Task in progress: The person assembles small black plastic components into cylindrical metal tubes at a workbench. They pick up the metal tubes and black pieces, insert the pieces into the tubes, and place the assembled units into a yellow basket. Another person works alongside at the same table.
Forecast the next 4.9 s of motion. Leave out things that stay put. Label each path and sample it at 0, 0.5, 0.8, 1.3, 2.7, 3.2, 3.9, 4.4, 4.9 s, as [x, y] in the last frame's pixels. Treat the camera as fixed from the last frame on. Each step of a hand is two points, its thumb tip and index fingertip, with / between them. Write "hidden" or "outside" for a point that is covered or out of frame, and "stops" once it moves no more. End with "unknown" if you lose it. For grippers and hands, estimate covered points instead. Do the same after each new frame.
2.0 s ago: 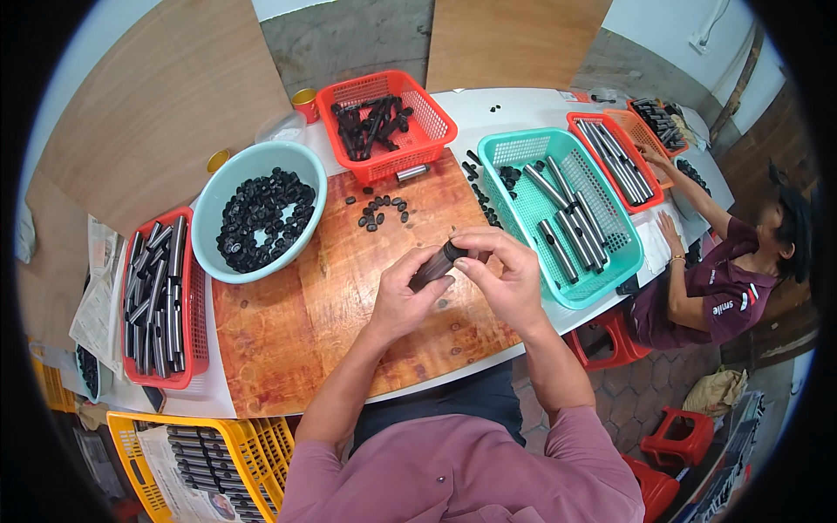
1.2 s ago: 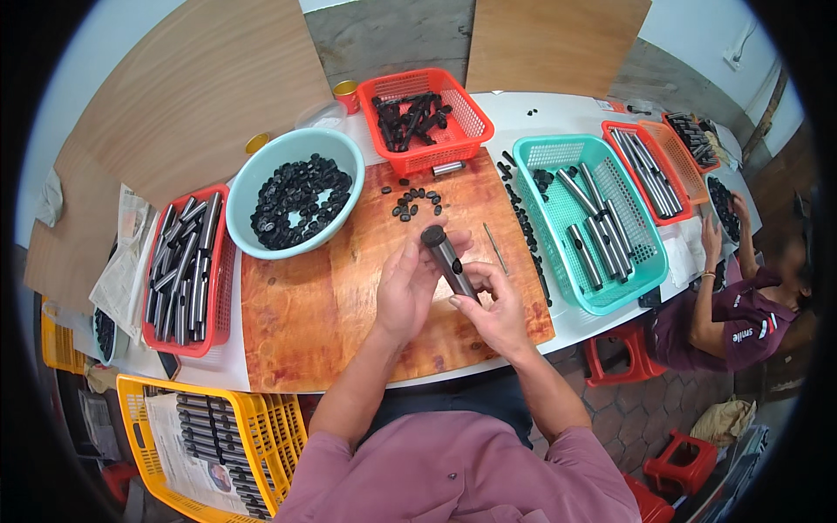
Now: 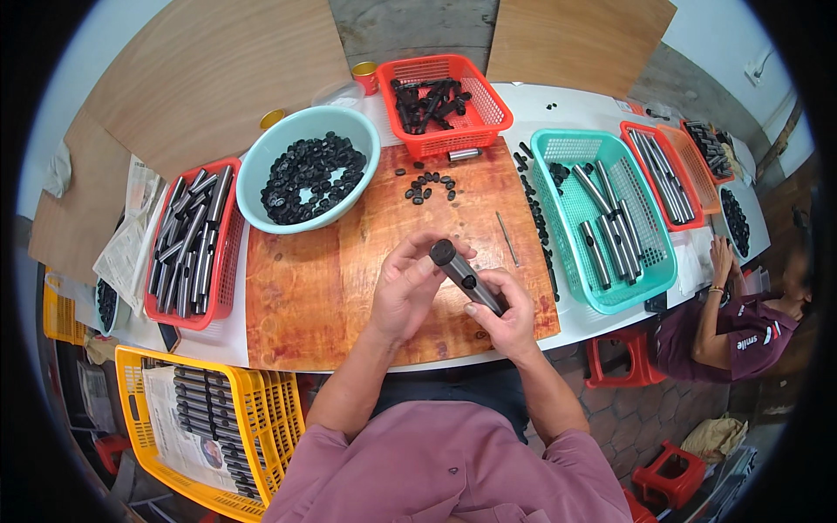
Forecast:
metal tube with side hole: [471, 281] [465, 284] [469, 301] [476, 303] [459, 305] [455, 305] stops
black plastic end cap: [442, 251] [410, 238] [416, 248] [426, 269] [425, 268] [421, 268] [424, 269] [426, 272] [415, 280]
left hand: [427, 263]/[445, 231] [401, 243]/[407, 226] [397, 249]/[410, 232] [412, 272]/[424, 255] [408, 269]/[422, 254] [405, 268]/[417, 254] [413, 276]/[422, 256] [425, 284]/[422, 263] [402, 265]/[419, 248]
right hand: [469, 305]/[477, 277] [465, 306]/[468, 283] [470, 320]/[455, 296] [464, 324]/[447, 302] [455, 332]/[446, 303] [455, 327]/[443, 304] [455, 330]/[445, 306] [447, 327]/[451, 298] [449, 322]/[460, 298]

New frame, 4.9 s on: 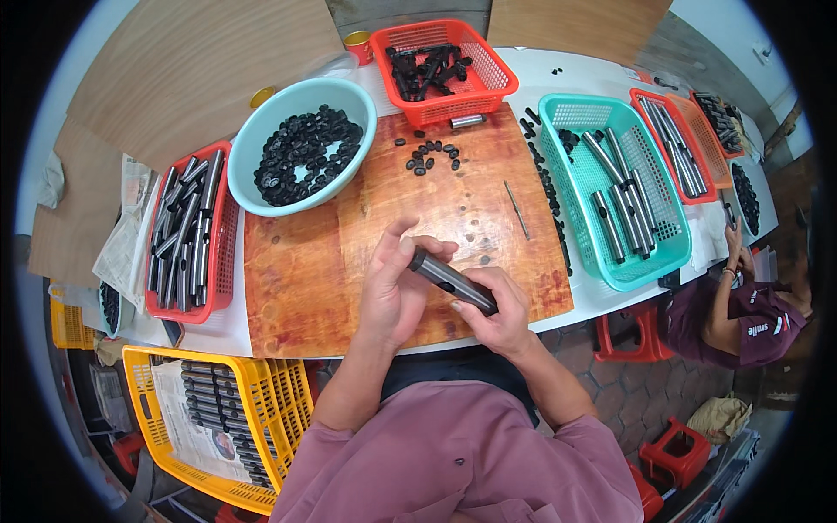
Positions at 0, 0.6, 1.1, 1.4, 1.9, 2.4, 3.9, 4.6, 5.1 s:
metal tube with side hole: [456, 284] [449, 284] [447, 295] [444, 296] [447, 270] [464, 280] [451, 216] [472, 227] [468, 230]
left hand: [404, 244]/[422, 224] [400, 250]/[429, 245] [401, 259]/[441, 252] [401, 252]/[441, 245] [413, 221]/[463, 233] [449, 235]/[484, 270] [436, 192]/[461, 192] [459, 201]/[478, 201] [456, 201]/[477, 204]
right hand: [457, 301]/[468, 276] [452, 303]/[462, 279] [448, 311]/[456, 286] [449, 312]/[446, 290] [454, 287]/[449, 256] [453, 297]/[457, 270] [475, 279]/[479, 267] [473, 281]/[476, 273] [473, 282]/[476, 273]

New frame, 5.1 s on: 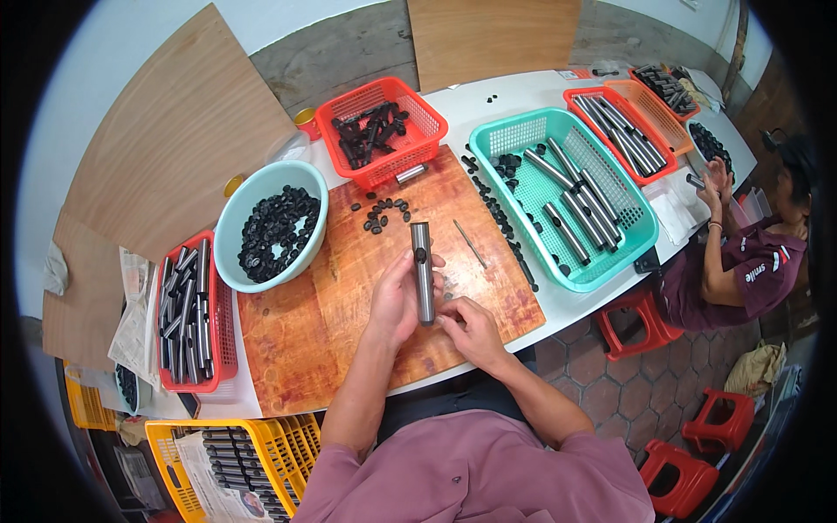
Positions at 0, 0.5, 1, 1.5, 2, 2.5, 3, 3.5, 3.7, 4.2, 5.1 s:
metal tube with side hole: [424, 273] [430, 251] [427, 251] [370, 249] [400, 254] [390, 243] [386, 240] [386, 255] [376, 255] [419, 277] [413, 257]
left hand: [406, 250]/[427, 248] [442, 265]/[430, 232] [428, 266]/[421, 235] [361, 268]/[363, 247] [401, 248]/[383, 222] [412, 222]/[407, 237] [402, 218]/[401, 241] [403, 234]/[400, 257] [395, 233]/[393, 255] [361, 258]/[383, 256] [425, 257]/[422, 241]
right hand: [443, 318]/[444, 310] [442, 318]/[443, 311] [443, 319]/[444, 312] [441, 319]/[443, 313] [442, 320]/[443, 313] [442, 320]/[444, 314] [441, 322]/[443, 315] [440, 324]/[442, 317] [440, 322]/[442, 314] [443, 296]/[450, 270] [458, 287]/[456, 281]

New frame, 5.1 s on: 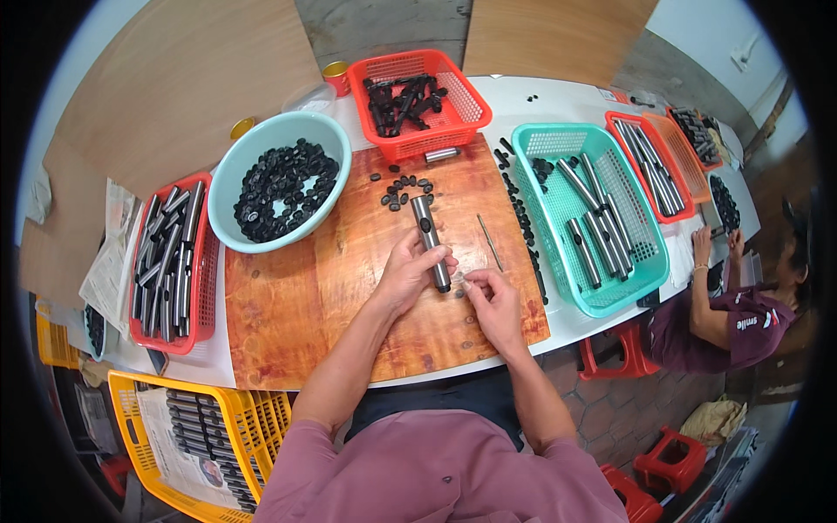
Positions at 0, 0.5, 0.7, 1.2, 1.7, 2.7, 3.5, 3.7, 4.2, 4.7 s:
metal tube with side hole: [430, 243] [427, 240] [431, 242] [441, 251] [443, 255] [442, 259] stops
thin metal rod tool: [489, 242] [488, 235] [484, 241] [486, 228] [477, 233] [472, 238] [482, 240] [496, 233] [494, 240] [484, 255]
left hand: [445, 247]/[442, 228] [419, 225]/[438, 220] [422, 227]/[438, 226] [432, 234]/[446, 233] [437, 237]/[453, 236] [436, 237]/[456, 240] [435, 237]/[453, 233] [433, 238]/[455, 234] [431, 238]/[453, 234] [438, 251]/[447, 236]
right hand: [469, 284]/[468, 277] [498, 247]/[506, 245] [501, 248]/[506, 251] [491, 225]/[493, 218] [477, 232]/[476, 225] [479, 232]/[474, 234] [501, 231]/[491, 232] [500, 234]/[500, 237] [497, 246]/[504, 244] [485, 263]/[490, 249]

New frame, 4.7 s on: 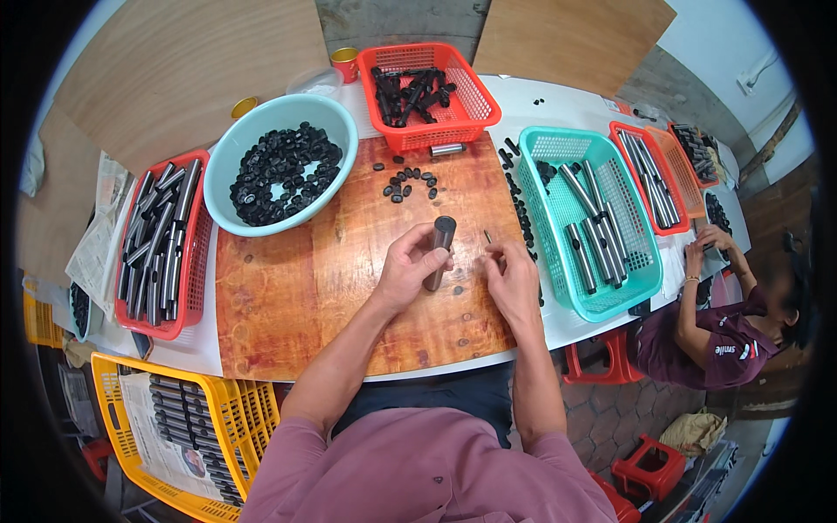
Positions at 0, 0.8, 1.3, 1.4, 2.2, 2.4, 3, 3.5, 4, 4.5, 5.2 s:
metal tube with side hole: [438, 254] [420, 258] [422, 256] [424, 245] [402, 232] stops
small black oval button: hidden [430, 193] [430, 193] [430, 193] [430, 186] [430, 192] [426, 192] [425, 199] [428, 197] [426, 198] [403, 205]
left hand: [440, 246]/[449, 232] [390, 215]/[418, 234] [395, 214]/[411, 236] [393, 209]/[422, 218] [382, 206]/[404, 199] [385, 208]/[404, 198] [389, 209]/[407, 197] [389, 209]/[404, 198] [388, 206]/[404, 195] [389, 207]/[406, 196] [396, 209]/[406, 190]
right hand: [484, 261]/[490, 248] [438, 282]/[444, 253] [438, 276]/[441, 249] [433, 268]/[441, 245] [436, 195]/[441, 187] [438, 194]/[441, 189] [436, 196]/[435, 189] [435, 199]/[432, 190] [425, 203]/[433, 192] [430, 205]/[435, 193] [411, 219]/[412, 204]

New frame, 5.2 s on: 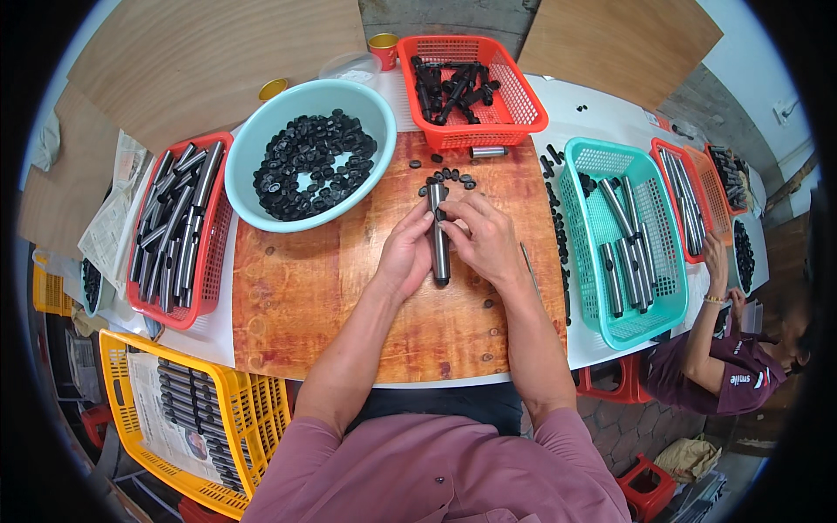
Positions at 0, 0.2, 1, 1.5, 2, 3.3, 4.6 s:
metal tube with side hole: [438, 234] [438, 235] [438, 249] [436, 252] [443, 245] [480, 201] [432, 267]
left hand: [431, 212]/[443, 192] [430, 209]/[444, 193] [437, 217]/[455, 227] [436, 217]/[455, 227] [441, 218]/[449, 212] [453, 246]/[451, 238] [431, 236]/[442, 258]
right hand: [447, 225]/[449, 209] [447, 225]/[449, 209] [456, 209]/[455, 190] [456, 211]/[452, 189] [460, 202]/[456, 189] [511, 181]/[522, 171] [496, 261]/[497, 248]

